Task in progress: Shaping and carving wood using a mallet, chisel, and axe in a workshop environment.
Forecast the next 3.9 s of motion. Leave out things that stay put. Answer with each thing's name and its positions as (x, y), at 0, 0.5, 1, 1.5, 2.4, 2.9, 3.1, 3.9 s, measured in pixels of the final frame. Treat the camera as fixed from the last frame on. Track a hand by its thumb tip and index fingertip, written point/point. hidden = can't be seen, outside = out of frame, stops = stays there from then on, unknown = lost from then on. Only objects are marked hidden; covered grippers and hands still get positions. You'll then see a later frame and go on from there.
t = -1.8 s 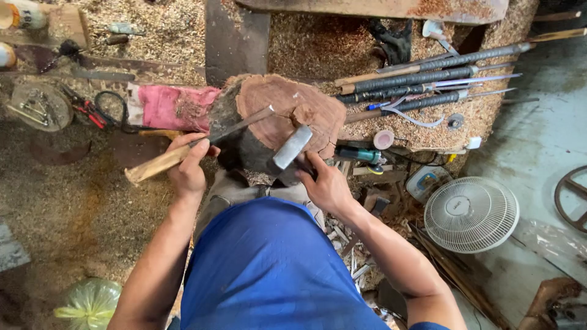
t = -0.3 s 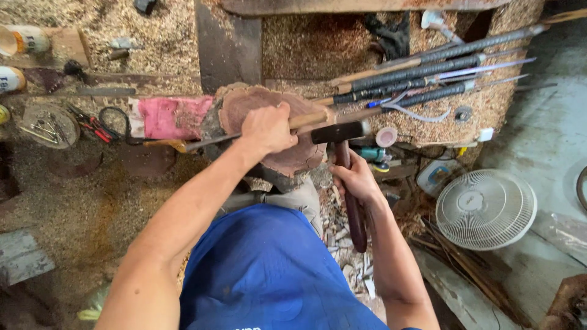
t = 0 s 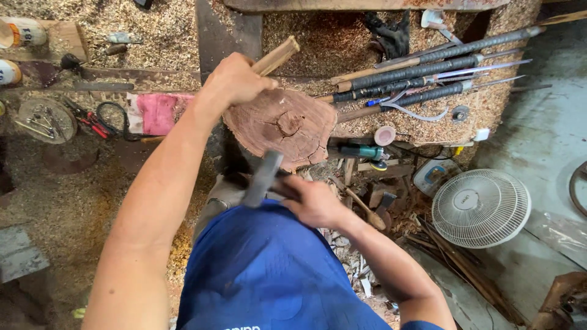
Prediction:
steel-headed hammer with dark wooden handle: (283, 187) (265, 184) (361, 135) (345, 130) (263, 194) (257, 174) (226, 161) (155, 194)
long chisel with light wooden handle: (246, 76) (228, 102) (242, 111) (247, 111) (248, 100) (196, 140) (183, 166) (143, 190)
thick log with dark bark and reddish cut face: (275, 131) (279, 130) (275, 129) (275, 129) (275, 129) (275, 129) (275, 129) (259, 134)
left hand: (275, 86)/(258, 78) (253, 111)/(240, 107) (265, 117)/(251, 112) (269, 116)/(259, 108) (270, 105)/(260, 100) (222, 143)/(217, 152) (211, 170)/(207, 155) (158, 181)/(154, 191)
right hand: (285, 203)/(286, 186) (269, 198)/(269, 176) (357, 130)/(350, 122) (330, 131)/(332, 122) (277, 214)/(264, 184) (254, 189)/(261, 160) (222, 169)/(226, 144) (261, 120)/(272, 98)

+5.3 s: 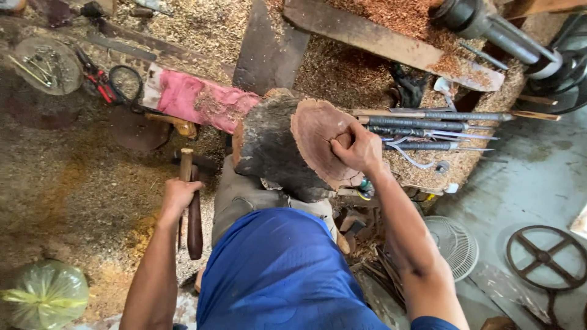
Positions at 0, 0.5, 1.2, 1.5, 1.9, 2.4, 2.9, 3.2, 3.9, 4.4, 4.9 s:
steel-headed hammer with dark wooden handle: (194, 197) (206, 170) (269, 97) (299, 141) (309, 151) (310, 157) (232, 158) (204, 165) (216, 159) (216, 163) (253, 125)
long chisel with light wooden handle: (183, 188) (185, 169) (261, 68) (312, 111) (310, 127) (314, 130) (223, 129) (192, 145) (203, 142) (207, 149) (245, 141)
thick log with dark bark and reddish cut face: (298, 145) (310, 146) (310, 146) (310, 146) (310, 146) (310, 146) (303, 142) (283, 141) (284, 109) (272, 106) (275, 108)
left hand: (199, 186)/(194, 191) (215, 161)/(213, 161) (289, 80)/(284, 84) (328, 136)/(327, 126) (324, 144)/(320, 135) (327, 150)/(320, 137) (248, 138)/(244, 138) (218, 146)/(212, 148) (225, 150)/(218, 151) (228, 154)/(218, 151) (262, 131)/(251, 111)
right hand: (333, 141)/(342, 117) (365, 160)/(380, 132) (381, 182)/(390, 169) (370, 174)/(376, 162) (375, 171)/(380, 163) (380, 163)/(382, 153) (342, 134)/(349, 134) (304, 134)/(312, 133) (331, 73)/(338, 72) (325, 90)/(327, 75) (265, 164)/(261, 131)

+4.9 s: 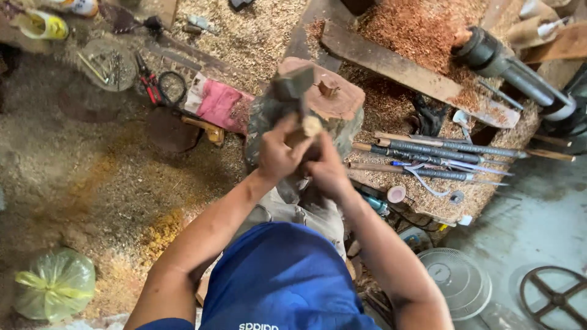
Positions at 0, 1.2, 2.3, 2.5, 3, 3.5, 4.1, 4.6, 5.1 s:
steel-headed hammer with dark wooden handle: (300, 128) (333, 115) (338, 134) (321, 151) (356, 169) (360, 174) (367, 156) stops
long chisel with light wooden handle: (293, 140) (223, 192) (216, 200) (215, 205) (215, 203) (218, 142) (320, 87) (315, 90) (356, 128)
left hand: (310, 133)/(302, 114) (235, 187)/(233, 195) (228, 193)/(220, 198) (226, 200)/(221, 206) (228, 198)/(222, 206) (233, 139)/(226, 145) (344, 109)/(341, 94) (349, 110)/(338, 95) (402, 136)/(390, 137)
right hand: (303, 166)/(303, 136) (339, 135)/(344, 127) (347, 146)/(350, 139) (340, 151)/(340, 139) (358, 185)/(359, 181) (357, 188)/(362, 184) (372, 142)/(377, 138) (357, 108)/(354, 100) (390, 150)/(416, 126)

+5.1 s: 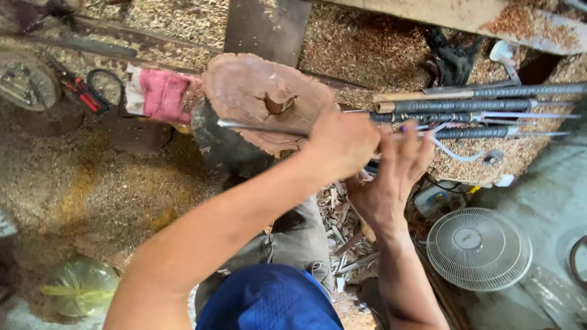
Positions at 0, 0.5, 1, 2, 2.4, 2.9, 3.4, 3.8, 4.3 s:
long chisel with light wooden handle: (307, 135) (410, 98) (393, 91) (330, 114) (322, 115) (316, 122) (406, 93) (343, 111) (211, 227)
left hand: (375, 142)/(361, 141) (310, 200)/(306, 188) (287, 228)/(281, 222) (298, 103)/(271, 88) (298, 108)/(272, 99) (203, 93)/(203, 92) (186, 145)/(184, 133) (190, 156)/(191, 146) (95, 187)/(123, 185)
right hand: (357, 165)/(388, 136) (389, 137)/(387, 140) (376, 133)/(378, 139) (354, 143)/(350, 140) (346, 143)/(344, 142) (343, 157)/(344, 157) (400, 122)/(396, 125) (356, 143)/(356, 148) (263, 239)/(269, 230)

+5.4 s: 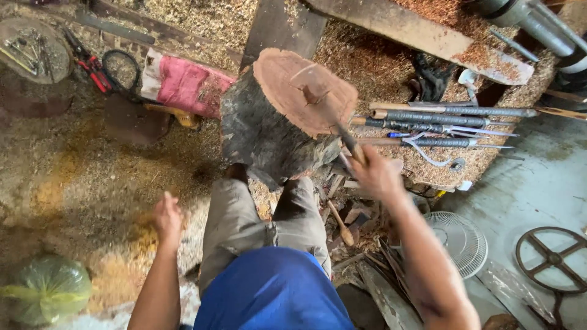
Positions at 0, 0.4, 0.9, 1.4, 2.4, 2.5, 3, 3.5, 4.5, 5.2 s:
long chisel with light wooden handle: (339, 128) (353, 126) (351, 140) (412, 110) (380, 126) (335, 175) (312, 166) (454, 94) (389, 146) (446, 101)
left hand: (167, 188)/(179, 197) (187, 184)/(196, 194) (197, 190)/(202, 198) (186, 198)/(194, 208) (208, 181)/(211, 194) (213, 179)/(215, 191) (207, 190)/(208, 201) (214, 177)/(216, 188) (232, 172)/(230, 184) (234, 154)/(227, 156)
right hand: (356, 157)/(359, 161) (375, 145)/(375, 149) (333, 182)/(330, 180) (404, 132)/(395, 146) (354, 169)/(360, 169) (328, 192)/(330, 189) (319, 182)/(326, 173) (400, 127)/(390, 137) (334, 178)/(342, 174) (387, 141)/(375, 150)

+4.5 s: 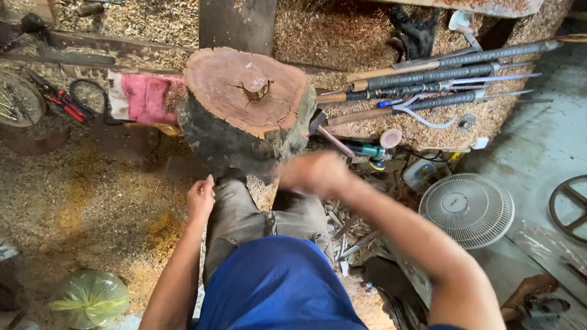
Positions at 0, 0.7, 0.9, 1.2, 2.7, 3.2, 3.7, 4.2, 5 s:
steel-headed hammer with dark wooden handle: (331, 138) (331, 138) (331, 138) (331, 138) (327, 134) (328, 133) (398, 102) (313, 90) (323, 97)
long chisel with light wooden handle: (252, 170) (350, 90) (402, 109) (418, 129) (395, 106) stops
left hand: (210, 178)/(212, 190) (196, 165)/(192, 168) (232, 122)/(208, 104) (279, 87)/(249, 77) (234, 51)/(240, 52) (237, 54)/(240, 59) (268, 72)/(246, 66) (273, 97)/(245, 72) (274, 96)/(249, 77)
right hand: (289, 178)/(300, 172) (351, 125)/(343, 136) (386, 133)/(377, 144) (392, 144)/(382, 152) (321, 139)/(327, 132) (321, 137)/(324, 130) (391, 102)/(388, 92) (309, 91)/(306, 77) (311, 99)/(309, 83)

